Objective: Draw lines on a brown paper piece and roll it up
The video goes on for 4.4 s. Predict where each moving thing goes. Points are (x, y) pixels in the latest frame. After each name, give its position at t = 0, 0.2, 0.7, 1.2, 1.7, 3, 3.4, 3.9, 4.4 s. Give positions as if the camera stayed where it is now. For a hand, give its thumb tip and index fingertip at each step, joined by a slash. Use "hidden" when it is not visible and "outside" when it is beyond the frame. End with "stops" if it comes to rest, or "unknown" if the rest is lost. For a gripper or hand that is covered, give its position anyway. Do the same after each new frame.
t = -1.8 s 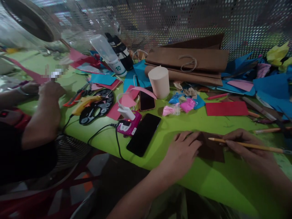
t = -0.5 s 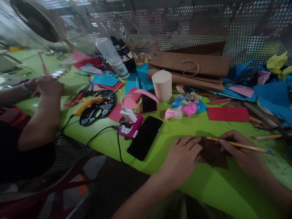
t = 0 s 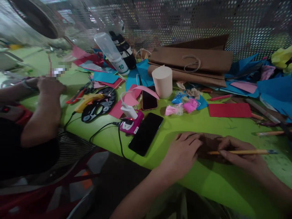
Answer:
yellow pencil: (242, 152) (242, 155) (241, 141) (237, 141) (240, 155) (236, 145) (238, 155) (237, 144) (232, 143)
right hand: (218, 149)/(222, 155) (219, 153)/(223, 159) (219, 135)/(221, 138) (217, 136)/(219, 139) (217, 152)/(221, 158) (215, 140)/(217, 144) (214, 153)/(218, 159) (216, 139)/(217, 141) (213, 138)/(213, 138)

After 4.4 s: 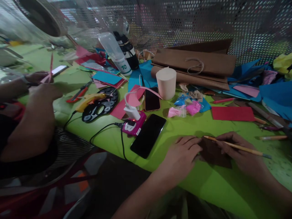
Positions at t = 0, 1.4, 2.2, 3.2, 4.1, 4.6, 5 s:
yellow pencil: (237, 147) (243, 149) (234, 151) (266, 153) (240, 153) (234, 153) (256, 156)
left hand: (198, 156)/(203, 151) (199, 156)/(206, 151) (199, 156)/(206, 151) (196, 155)/(207, 151) (205, 163)/(207, 154) (204, 161)/(206, 156) (204, 160)/(207, 154)
right hand: (217, 141)/(217, 141) (222, 143)/(222, 144) (214, 146)/(213, 145) (238, 144)/(239, 149) (218, 147)/(217, 148) (214, 147)/(212, 147) (230, 146)/(231, 151)

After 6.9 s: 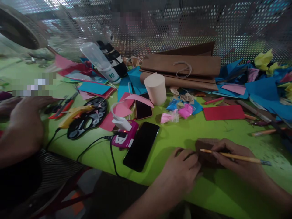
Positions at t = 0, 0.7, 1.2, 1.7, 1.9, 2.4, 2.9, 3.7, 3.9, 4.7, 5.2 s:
yellow pencil: (235, 156) (261, 150) (265, 153) (240, 170) (236, 171) (234, 173) (239, 173) (249, 173) (251, 173) (265, 176) (271, 179)
left hand: (202, 171)/(201, 167) (201, 173)/(207, 163) (205, 185)/(206, 168) (203, 185)/(204, 172) (204, 186)/(204, 171) (205, 187)/(206, 167) (205, 186)/(205, 169) (203, 183)/(205, 168) (203, 181)/(205, 168) (203, 180)/(207, 165) (200, 181)/(206, 170)
right hand: (213, 152)/(213, 155) (236, 147)/(239, 153) (236, 146)/(235, 150) (213, 160)/(213, 161) (210, 162)/(211, 164) (210, 162)/(211, 165) (215, 162)/(216, 164) (225, 161)/(225, 165) (226, 161)/(226, 166) (239, 165)/(239, 167) (241, 164)/(241, 167)

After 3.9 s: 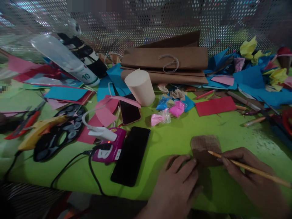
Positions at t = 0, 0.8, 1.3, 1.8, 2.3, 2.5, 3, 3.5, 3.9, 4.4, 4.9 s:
yellow pencil: (250, 168) (263, 168) (269, 170) (266, 177) (239, 180) (238, 180) (246, 179) (263, 180) (273, 180) (259, 184) (244, 189)
left hand: (202, 185)/(203, 169) (202, 183)/(205, 166) (199, 185)/(204, 171) (201, 188)/(203, 174) (203, 192)/(201, 176) (203, 191)/(201, 176) (203, 189)/(202, 174) (202, 186)/(205, 172) (202, 186)/(206, 172) (200, 191)/(202, 175) (203, 194)/(201, 181)
right hand: (223, 158)/(224, 163) (237, 159)/(237, 161) (238, 158)/(238, 161) (239, 164)/(238, 163) (211, 169)/(211, 169) (209, 169)/(210, 169) (219, 168)/(218, 168) (231, 165)/(231, 166) (240, 166)/(240, 166) unknown

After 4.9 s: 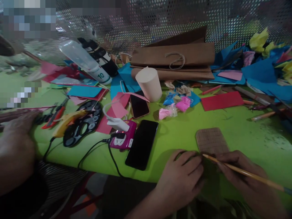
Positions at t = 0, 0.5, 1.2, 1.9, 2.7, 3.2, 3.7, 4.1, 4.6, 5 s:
small brown paper piece: (213, 143) (213, 143) (213, 143) (213, 143) (213, 141) (234, 127) (227, 142) (233, 142) (233, 134) (229, 138)
yellow pencil: (247, 173) (246, 174) (269, 174) outside (258, 131) stops
left hand: (208, 179)/(205, 169) (207, 179)/(206, 167) (208, 176)/(210, 165) (205, 174)/(209, 168) (210, 146)/(203, 129) unknown
right hand: (219, 165)/(219, 163) (217, 164)/(216, 164) (239, 161)/(239, 162) (255, 160)/(252, 157) (264, 126)/(248, 112) (267, 138)/(247, 119) (240, 151)/(241, 144) (250, 149)/(247, 128) (256, 148)/(249, 136) (237, 151)/(234, 138)

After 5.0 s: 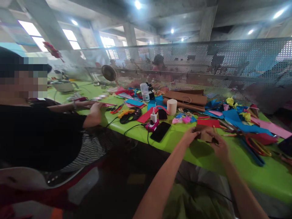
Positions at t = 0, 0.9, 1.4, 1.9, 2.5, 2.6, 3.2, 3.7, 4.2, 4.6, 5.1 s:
small brown paper piece: (205, 134) (207, 135) (207, 135) (208, 134) (208, 134) (208, 134) (206, 138) (210, 135) stops
left hand: (203, 132)/(201, 130) (204, 131)/(206, 133) (202, 131)/(204, 132) (207, 133)/(208, 134) (203, 134)/(206, 131) (203, 134)/(206, 131) (205, 135)/(207, 132) (208, 136)/(211, 131) (212, 137)/(213, 132) stops
right hand: (208, 140)/(206, 133) (208, 137)/(209, 137) (209, 137)/(209, 136) (207, 137)/(208, 136) (209, 136)/(209, 137) (208, 137)/(208, 135) (203, 139)/(202, 138) (210, 136)/(210, 136) (213, 135)/(214, 136) stops

